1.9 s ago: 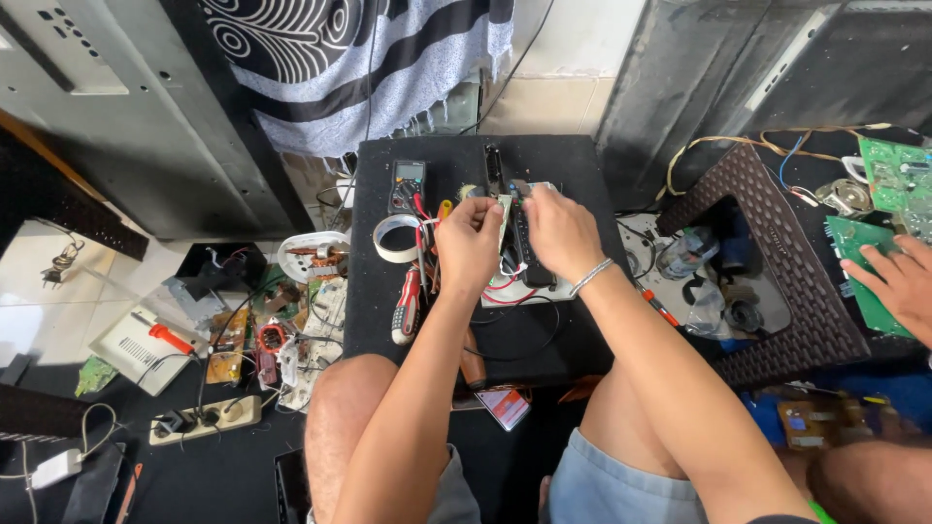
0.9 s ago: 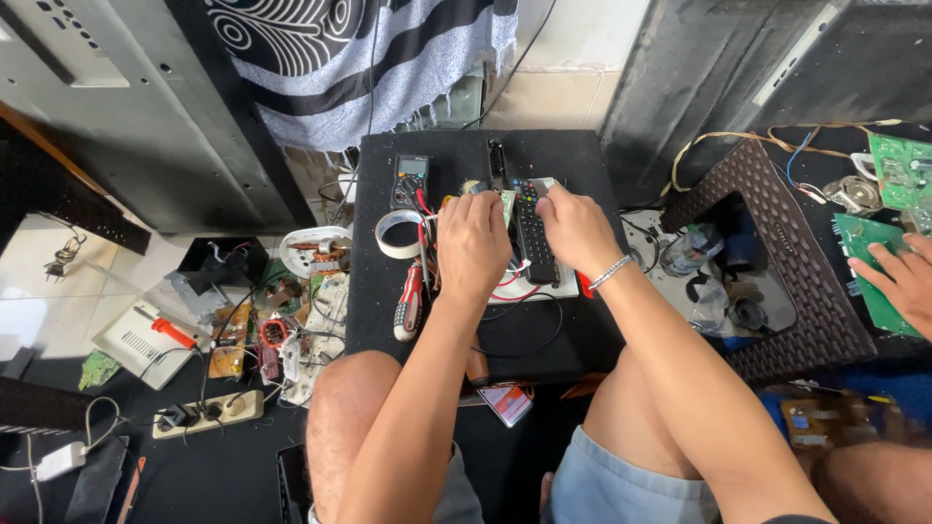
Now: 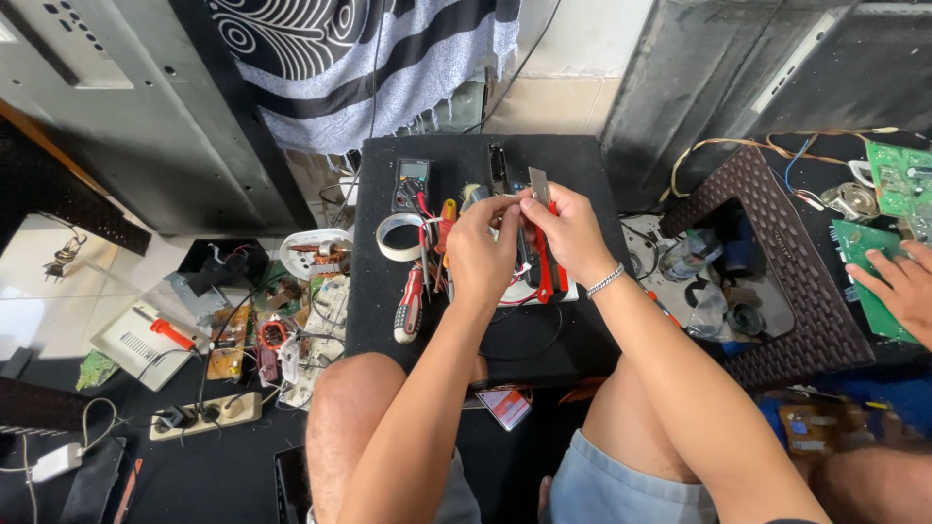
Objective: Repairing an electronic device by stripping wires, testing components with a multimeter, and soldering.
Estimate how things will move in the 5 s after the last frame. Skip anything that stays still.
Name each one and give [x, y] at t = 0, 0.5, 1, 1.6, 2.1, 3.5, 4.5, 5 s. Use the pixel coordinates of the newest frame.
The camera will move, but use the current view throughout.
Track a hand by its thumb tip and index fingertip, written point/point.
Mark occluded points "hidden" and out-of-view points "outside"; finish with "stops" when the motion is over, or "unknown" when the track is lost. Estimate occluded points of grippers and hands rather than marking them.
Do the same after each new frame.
narrow green circuit board: [504, 231] [497, 265] [497, 264] [502, 248] stops
red utility knife: [545, 240] [546, 235] [547, 235] [515, 203] [521, 198] [526, 190] [517, 200] [515, 198]
right hand: [522, 201]/[515, 203] [523, 206]/[515, 194] [525, 203]/[515, 192] [519, 209]/[520, 213] [528, 204]/[526, 212] [537, 196]/[539, 211] [520, 205]/[528, 219] [517, 208]/[529, 223]

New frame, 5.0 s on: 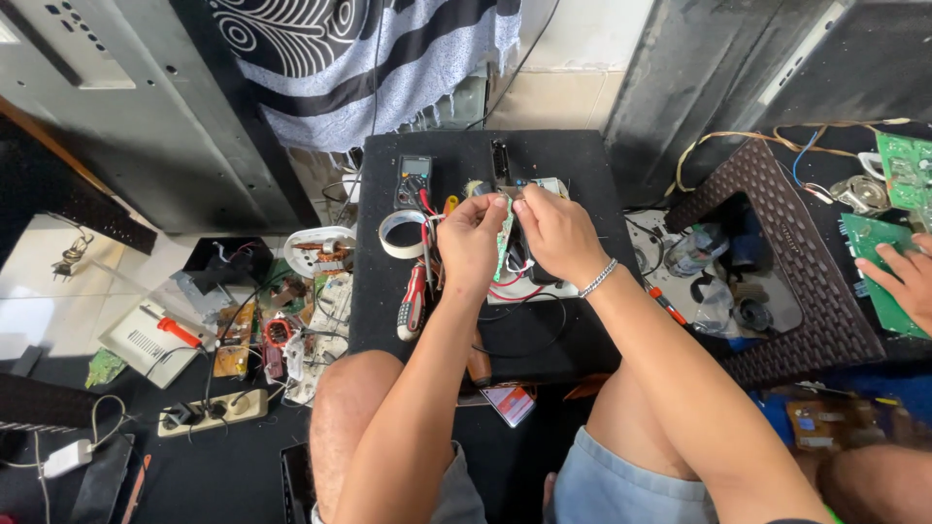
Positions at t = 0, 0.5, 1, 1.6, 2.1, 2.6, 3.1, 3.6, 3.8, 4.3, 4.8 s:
narrow green circuit board: [504, 237] [508, 223] [516, 195] [503, 237] [504, 240] [504, 242] [504, 240] [503, 240] [505, 239] [510, 202] [508, 203]
red utility knife: [514, 194] [551, 224] [549, 230] [519, 193] [514, 197] [511, 197] [512, 196] [516, 198] [513, 200] [553, 189] [546, 207]
left hand: [501, 202]/[503, 198] [503, 201]/[503, 197] [519, 204]/[514, 200] [506, 204]/[507, 201] [504, 203]/[505, 199] [500, 204]/[503, 202] [500, 207]/[503, 205] [502, 206]/[503, 203] [505, 208]/[506, 205] [512, 211]/[516, 209] [518, 218]/[522, 215]
right hand: [517, 203]/[529, 218] [537, 185]/[533, 204] [529, 191]/[522, 206] [526, 201]/[524, 205] [519, 208]/[521, 215] [515, 204]/[522, 211] [526, 199]/[534, 210] [521, 204]/[528, 214] [518, 209]/[529, 220] [553, 191]/[554, 197] [521, 209]/[521, 204]

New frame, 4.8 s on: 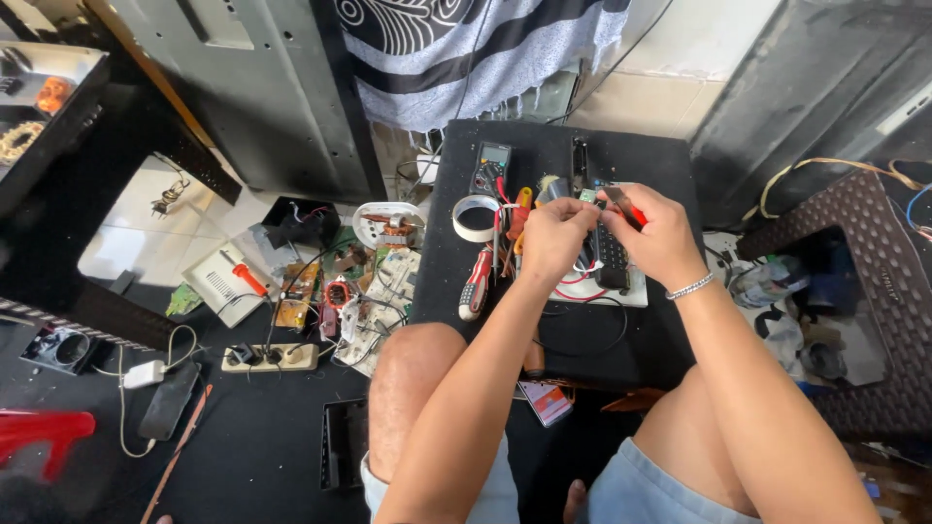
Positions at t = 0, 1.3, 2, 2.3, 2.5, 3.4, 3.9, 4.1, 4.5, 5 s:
narrow green circuit board: [587, 199] [574, 234] [571, 238] [570, 240] [569, 240] [576, 234] [573, 244] [570, 249] [564, 255] [571, 241]
red utility knife: [628, 208] [601, 196] [597, 201] [600, 217] [602, 232] [611, 244] [617, 239] [623, 236] [623, 206] [599, 197]
left hand: [595, 216]/[598, 214] [576, 198]/[580, 198] [573, 196]/[577, 195] [574, 194]/[579, 194] [572, 193]/[578, 196] [585, 189]/[583, 188] [600, 195]/[596, 190] [596, 195]/[595, 193] [588, 201]/[589, 207] [582, 194]/[584, 204]
right hand: [600, 207]/[602, 202] [601, 205]/[606, 218] [597, 207]/[599, 227] [596, 208]/[597, 227] [593, 211]/[594, 227] [606, 196]/[604, 206] [603, 198]/[602, 195] [603, 202]/[602, 201] [604, 200]/[602, 197] [602, 203]/[602, 206]

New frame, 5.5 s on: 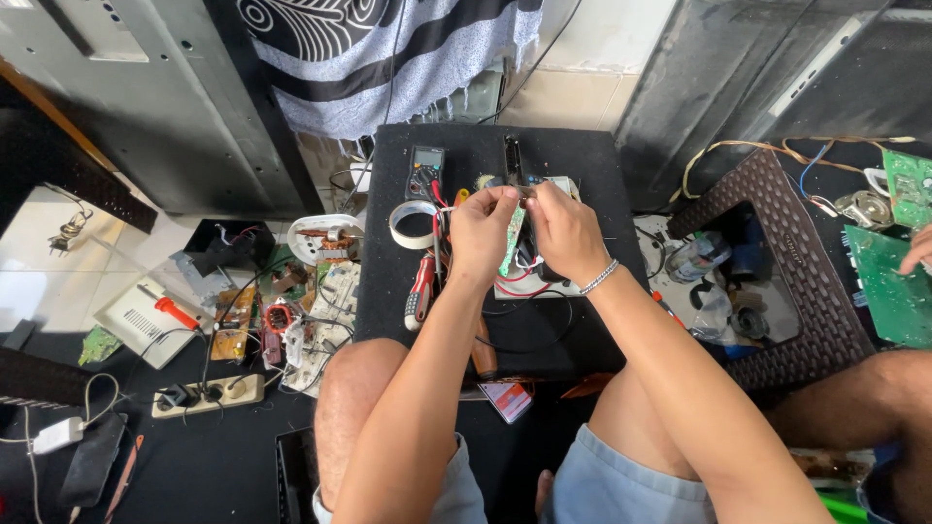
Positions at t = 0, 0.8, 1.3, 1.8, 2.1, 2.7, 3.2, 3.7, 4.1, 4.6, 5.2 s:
red utility knife: [530, 194] [536, 190] [557, 199] [534, 191] [529, 194] [527, 200] stops
left hand: [514, 192]/[519, 194] [517, 193]/[522, 202] [526, 199]/[529, 203] [514, 194]/[520, 203] [514, 194]/[518, 205] [511, 201]/[516, 209] [512, 202]/[516, 211] [514, 205]/[517, 212] [519, 208]/[521, 214] [520, 207]/[522, 210] [519, 200]/[523, 204]
right hand: [530, 200]/[531, 207] [537, 193]/[534, 194] [541, 190]/[537, 194] [537, 196]/[535, 203] [533, 200]/[531, 203] [528, 203]/[530, 209] [527, 205]/[535, 218] [529, 205]/[543, 224] [533, 208]/[549, 229] [535, 208]/[544, 232] [539, 200]/[531, 196]

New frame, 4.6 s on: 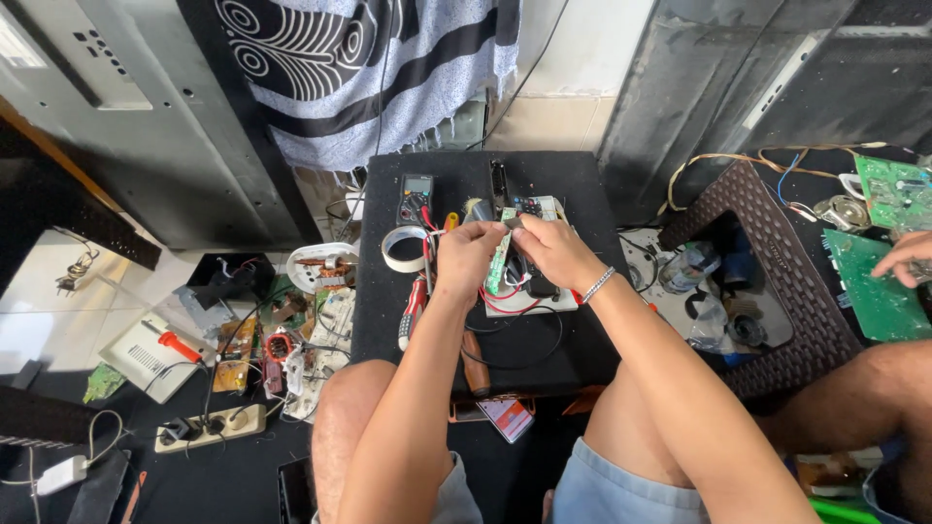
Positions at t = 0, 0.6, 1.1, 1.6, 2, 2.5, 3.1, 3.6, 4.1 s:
red utility knife: [517, 224] [517, 221] [516, 220] [538, 226] [533, 225] [537, 214] [521, 226] [558, 241] [571, 269]
left hand: [504, 228]/[506, 231] [502, 222]/[507, 225] [500, 223]/[504, 226] [503, 217]/[506, 219] [502, 222]/[505, 223] [493, 217]/[497, 218] [494, 217]/[495, 215] [484, 213]/[490, 212] [469, 215]/[475, 214]
right hand: [519, 229]/[529, 251] [520, 221]/[513, 218] [519, 224]/[512, 218] [511, 222]/[504, 207] [511, 221]/[510, 218] [527, 216]/[529, 209] [512, 226]/[518, 226] [551, 201]/[552, 206] [570, 203]/[581, 189]

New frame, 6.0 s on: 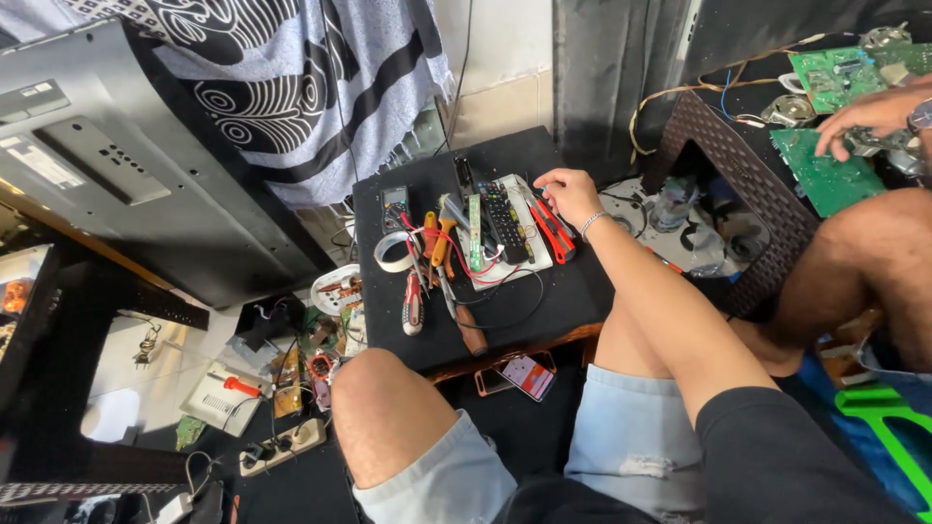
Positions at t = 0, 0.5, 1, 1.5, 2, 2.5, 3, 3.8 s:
small blue component: hidden hidden [555, 233] [564, 234] [521, 263] [480, 296] hidden hidden
orange-handled soldering iron: [671, 266] [671, 266] [671, 266] [671, 266] [671, 266] [671, 266] [661, 269] [646, 273]
right hand: [550, 187]/[537, 183] [561, 209]/[556, 202] [558, 231]/[555, 222] [568, 231]/[566, 225] [526, 261]/[523, 253] [486, 293]/[487, 288] [609, 222]/[604, 217] [663, 276]/[656, 283]

